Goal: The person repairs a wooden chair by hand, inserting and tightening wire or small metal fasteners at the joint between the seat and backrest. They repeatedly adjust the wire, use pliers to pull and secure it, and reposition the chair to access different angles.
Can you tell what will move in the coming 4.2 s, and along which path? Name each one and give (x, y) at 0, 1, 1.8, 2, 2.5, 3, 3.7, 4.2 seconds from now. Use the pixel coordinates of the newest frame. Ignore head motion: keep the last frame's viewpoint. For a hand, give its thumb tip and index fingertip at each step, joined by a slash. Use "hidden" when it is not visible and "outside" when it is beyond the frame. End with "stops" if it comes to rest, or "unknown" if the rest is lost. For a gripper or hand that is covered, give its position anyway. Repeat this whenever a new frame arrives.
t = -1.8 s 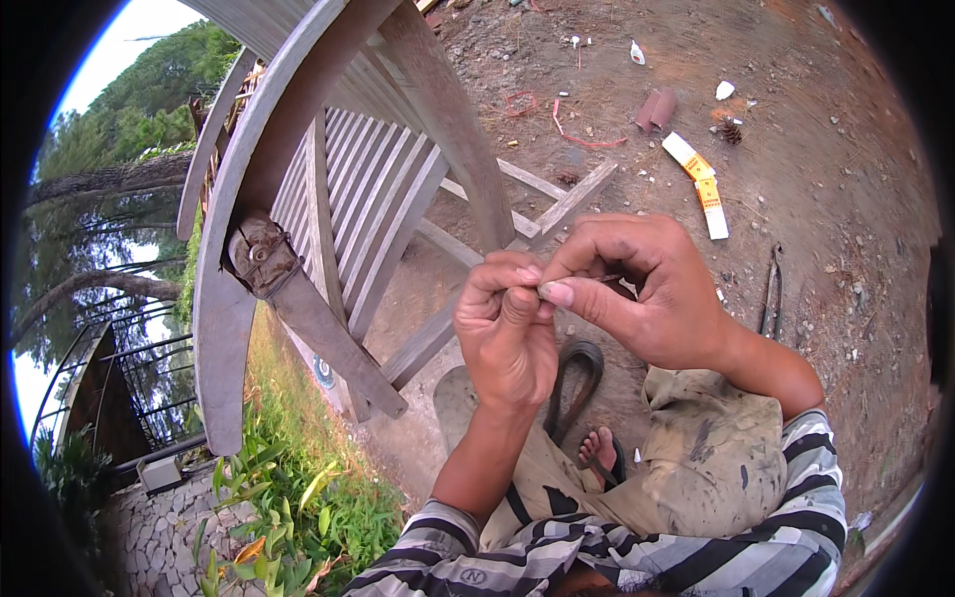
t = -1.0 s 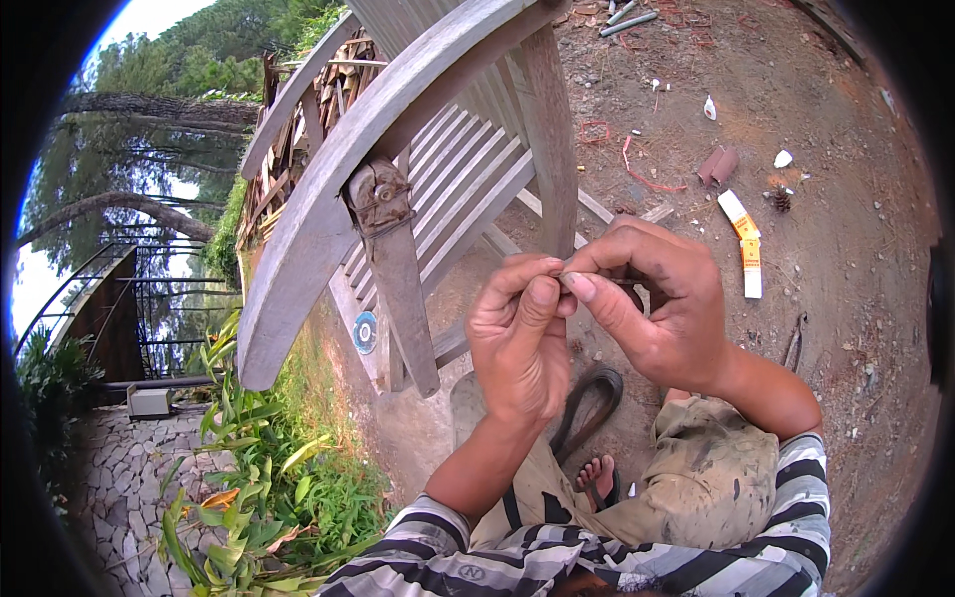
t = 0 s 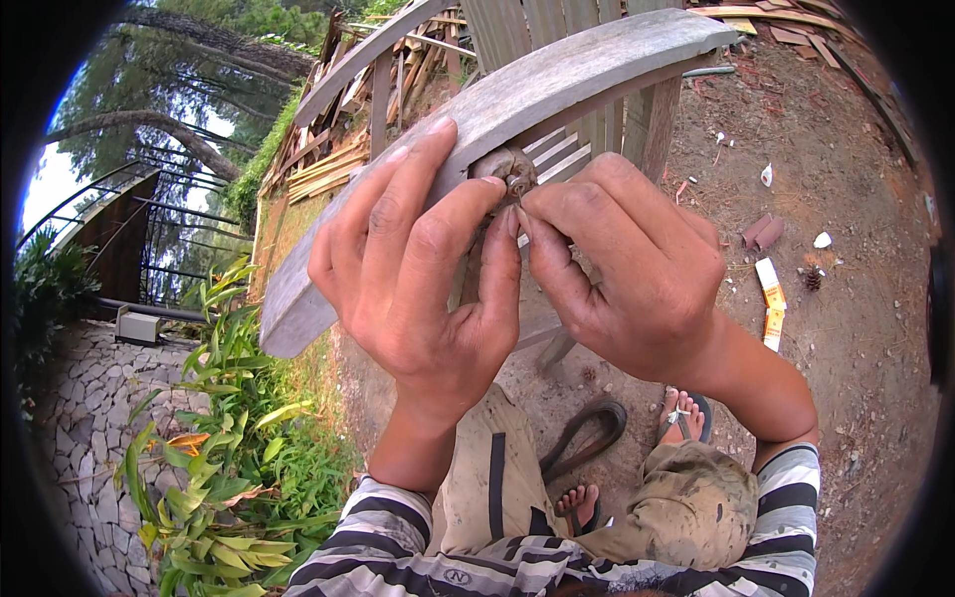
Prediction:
thin metal screw: (518, 206) (562, 205) (716, 275) (731, 339) (735, 370) (714, 354) (626, 293) (589, 250)
small metal washer: hidden hidden hidden hidden hidden hidden (621, 293) (596, 268)
left hand: (490, 220)/(483, 187) (507, 227)/(506, 208) (608, 373)/(615, 356) (634, 390)/(633, 382) (655, 404)/(657, 397) (647, 401)/(647, 397) (603, 302)/(615, 296) (586, 285)/(577, 256)
right hand: (551, 214)/(547, 203) (592, 234)/(586, 202) (724, 276)/(719, 273) (735, 335)/(732, 337) (738, 367)/(735, 370) (717, 358)/(716, 357) (639, 316)/(640, 292) (621, 259)/(610, 236)

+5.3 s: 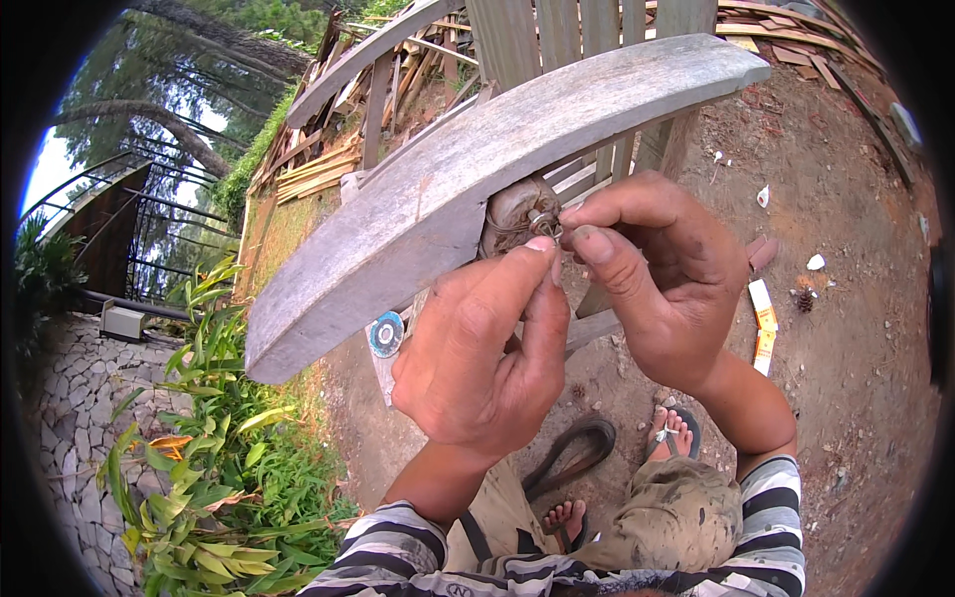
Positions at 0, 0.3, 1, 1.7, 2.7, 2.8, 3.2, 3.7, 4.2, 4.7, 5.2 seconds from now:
thin metal screw: (560, 231) (623, 231) (582, 255) (565, 248) (571, 239) (583, 243) (593, 248) (589, 253) (586, 259) (583, 265) (574, 290)
left hand: (540, 267)/(532, 244) (544, 269)/(534, 240) (546, 269)/(534, 243) (534, 263)/(526, 241) (516, 245)/(472, 145) (526, 244)/(479, 147) (548, 244)/(493, 167) (545, 218)/(557, 228) (538, 245)/(524, 241) (564, 248)/(555, 251) (551, 262)/(551, 265)
right hand: (582, 236)/(579, 211) (638, 236)/(636, 193) (599, 277)/(617, 252) (607, 288)/(599, 242) (608, 288)/(600, 277) (609, 284)/(608, 281) (604, 262)/(615, 292) (586, 273)/(596, 283) (527, 313)/(564, 300) (575, 303)/(594, 313) (742, 468)/(767, 467)

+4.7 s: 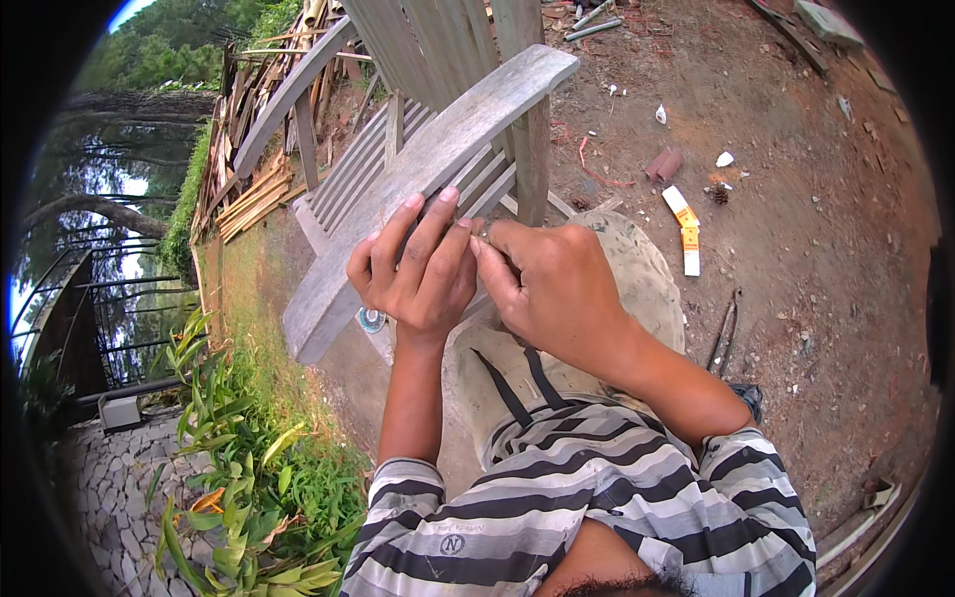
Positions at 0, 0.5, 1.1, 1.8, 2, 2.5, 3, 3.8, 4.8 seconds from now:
metal pincer pliers: (725, 331) (728, 328) (732, 329) (596, 309) (560, 263) (538, 254) (538, 256) (646, 264) (637, 275)
thin metal screw: (482, 230) (484, 245) (492, 247) (492, 244) (491, 243) (497, 241) (493, 240) (500, 235) (532, 219)
left hand: (471, 222)/(464, 227) (467, 231)/(465, 235) (468, 242)/(474, 231) (468, 246)/(472, 230) (468, 249)/(473, 230) (474, 245)/(480, 230) (473, 242)/(480, 231) (473, 231)/(478, 245) (513, 260)/(536, 242)
right hand: (482, 253)/(496, 255) (705, 349)/(730, 344) (723, 345)/(733, 346) (557, 220)/(586, 223) (541, 205)/(569, 209) (541, 198)/(565, 203) (542, 203)/(569, 210) (703, 319)/(623, 246) (698, 346)/(618, 253)

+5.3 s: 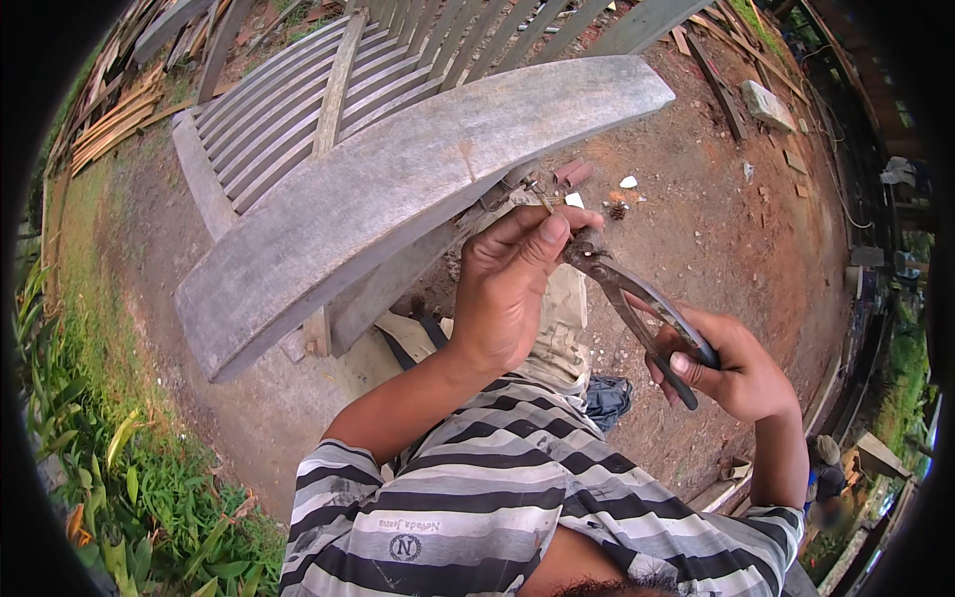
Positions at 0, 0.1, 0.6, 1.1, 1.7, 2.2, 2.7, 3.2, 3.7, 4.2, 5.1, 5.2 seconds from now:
weathered wooden chair: (418, 127) (418, 127) (418, 127) (418, 127) (418, 127) (418, 127) (418, 127) (418, 127) (418, 127) (334, 137) (319, 134) (323, 120)
metal pincer pliers: (634, 303) (634, 310) (618, 313) (599, 293) (627, 253) (637, 249) (659, 237) (663, 244) (626, 312) (584, 297) stops
left hand: (551, 225)/(579, 218) (549, 222)/(578, 212) (530, 200)/(558, 189) (562, 248)/(565, 233) (545, 208)/(620, 209) (545, 204)/(623, 207) (571, 247)/(618, 234) (467, 291)/(465, 292) (393, 343)/(394, 315) (121, 226)/(109, 234) (131, 173)/(102, 187) (122, 184)/(97, 199)
right hand: (667, 367)/(639, 301) (664, 365)/(628, 303) (634, 365)/(623, 314) (618, 351)/(614, 290) (658, 354)/(625, 249) (682, 355)/(632, 262) (676, 341)/(633, 254) (669, 340)/(638, 259) (622, 328)/(630, 300) (561, 292)/(568, 273) (487, 241)/(480, 223) (473, 224)/(468, 208)

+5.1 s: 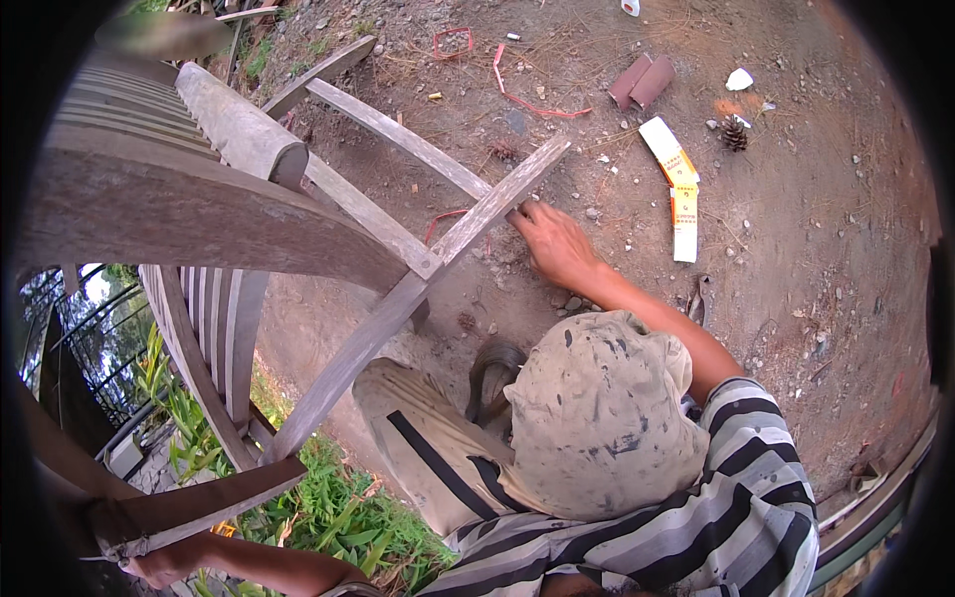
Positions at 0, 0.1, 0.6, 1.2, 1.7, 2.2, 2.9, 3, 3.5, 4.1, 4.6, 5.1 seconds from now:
weathered wooden chair: (216, 254) (209, 234) (197, 222) (208, 234) (207, 143) (221, 178) (189, 204) (183, 206) (209, 240) (214, 156) (256, 196) (282, 160)
metal bolt: hidden hidden hidden (657, 258) (645, 363) (591, 543) (515, 426) (478, 419) hidden hidden hidden hidden
left hand: (112, 526)/(110, 526) (115, 527)/(113, 527) (113, 502)/(109, 529) (141, 565)/(119, 500) (135, 506)/(119, 471) (159, 429)/(169, 452) (124, 542)/(125, 525) (124, 542)/(126, 526) (139, 550)/(138, 550) unknown
right hand: (533, 239)/(514, 215) (506, 214)/(492, 191) (487, 185)/(488, 177) (650, 260)/(650, 246) outside (571, 553)/(574, 543) (465, 442)/(444, 217) (384, 418)/(361, 144) unknown

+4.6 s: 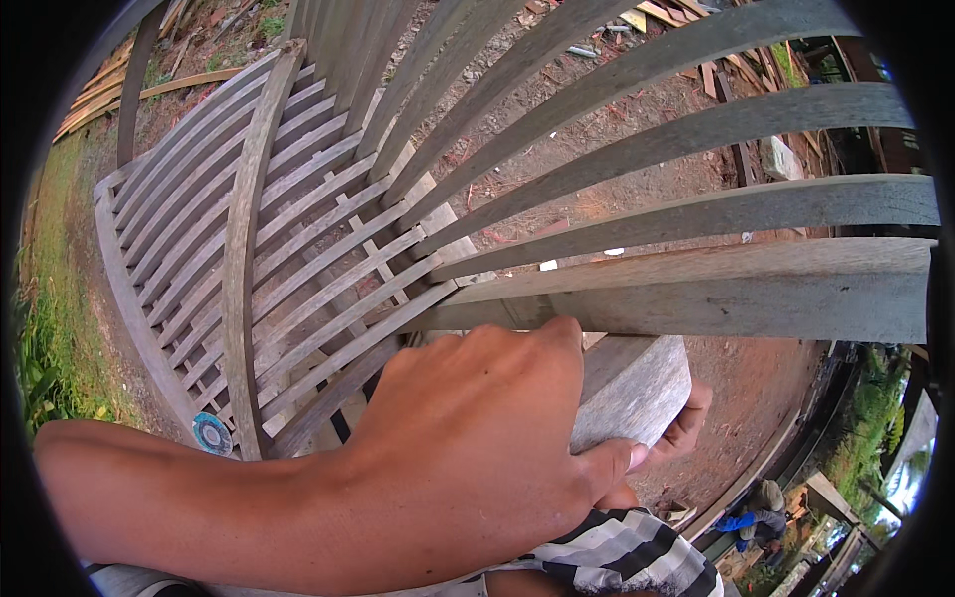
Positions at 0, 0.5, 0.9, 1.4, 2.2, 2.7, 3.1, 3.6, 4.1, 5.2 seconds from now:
weathered wooden chair: (403, 239) (411, 242) (400, 248) (409, 235) (424, 231) (513, 269) (490, 185) (391, 328) (396, 374) (413, 378)
left hand: (610, 448)/(534, 371) (622, 453)/(567, 370) (610, 437)/(559, 353) (633, 444)/(556, 292) (643, 429)/(578, 240) (574, 437)/(631, 249) (546, 351)/(585, 129) (586, 344)/(620, 131) (568, 363)/(606, 122) (568, 340)/(599, 132)
right hand: (626, 378)/(662, 351) (622, 367)/(652, 335) (635, 365)/(654, 348) (627, 368)/(657, 337) (620, 346)/(634, 329) (614, 319)/(612, 305) (614, 279)/(615, 266) (646, 278)/(641, 264) (636, 306)/(629, 288) (634, 301)/(641, 276)

